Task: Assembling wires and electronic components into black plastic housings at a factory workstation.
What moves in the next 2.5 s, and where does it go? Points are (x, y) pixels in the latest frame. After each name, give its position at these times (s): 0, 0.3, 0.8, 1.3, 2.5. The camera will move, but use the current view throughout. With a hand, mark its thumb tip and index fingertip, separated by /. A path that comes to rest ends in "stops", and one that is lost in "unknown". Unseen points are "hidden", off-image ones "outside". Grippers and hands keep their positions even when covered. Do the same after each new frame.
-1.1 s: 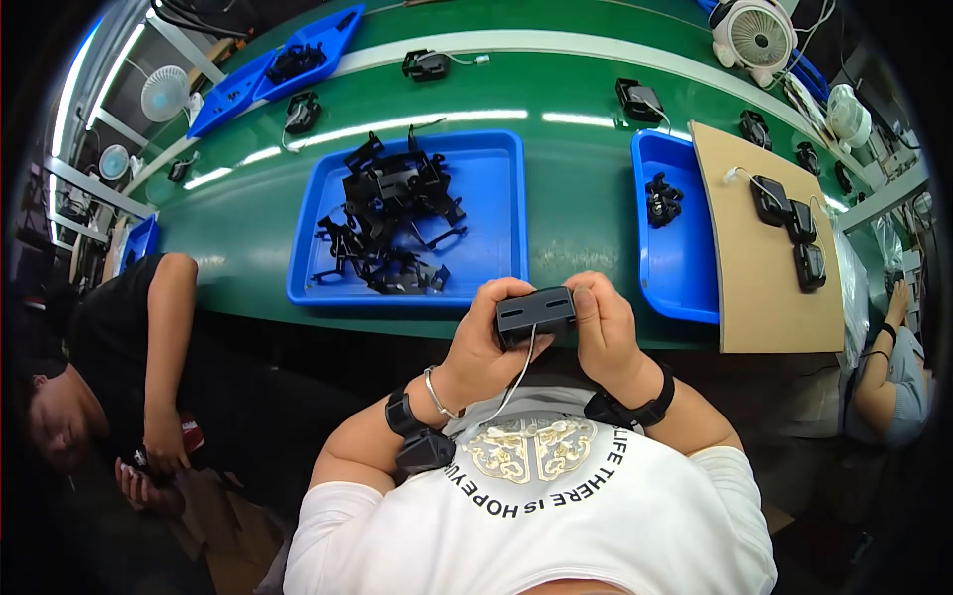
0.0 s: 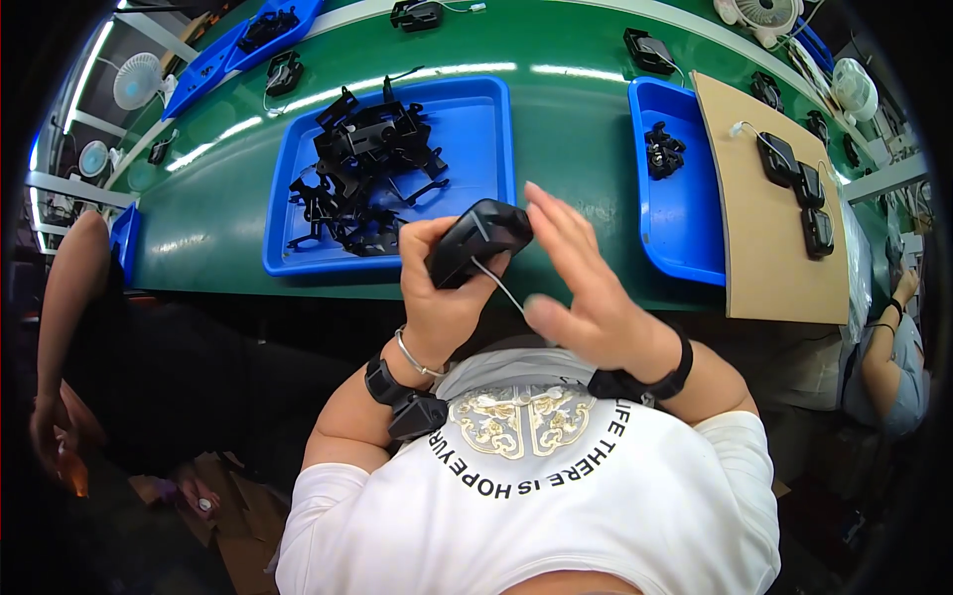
black plastic housing with white wire: (478, 242) (464, 234) (469, 232) (475, 239) (508, 255)
left hand: (498, 254)/(450, 221) (492, 251)/(445, 219) (493, 248)/(449, 217) (487, 248)/(447, 220) (519, 277)/(490, 216)
right hand: (543, 307)/(529, 219) (546, 304)/(520, 217) (559, 264)/(529, 196) (569, 268)/(530, 202) (561, 261)/(542, 215)

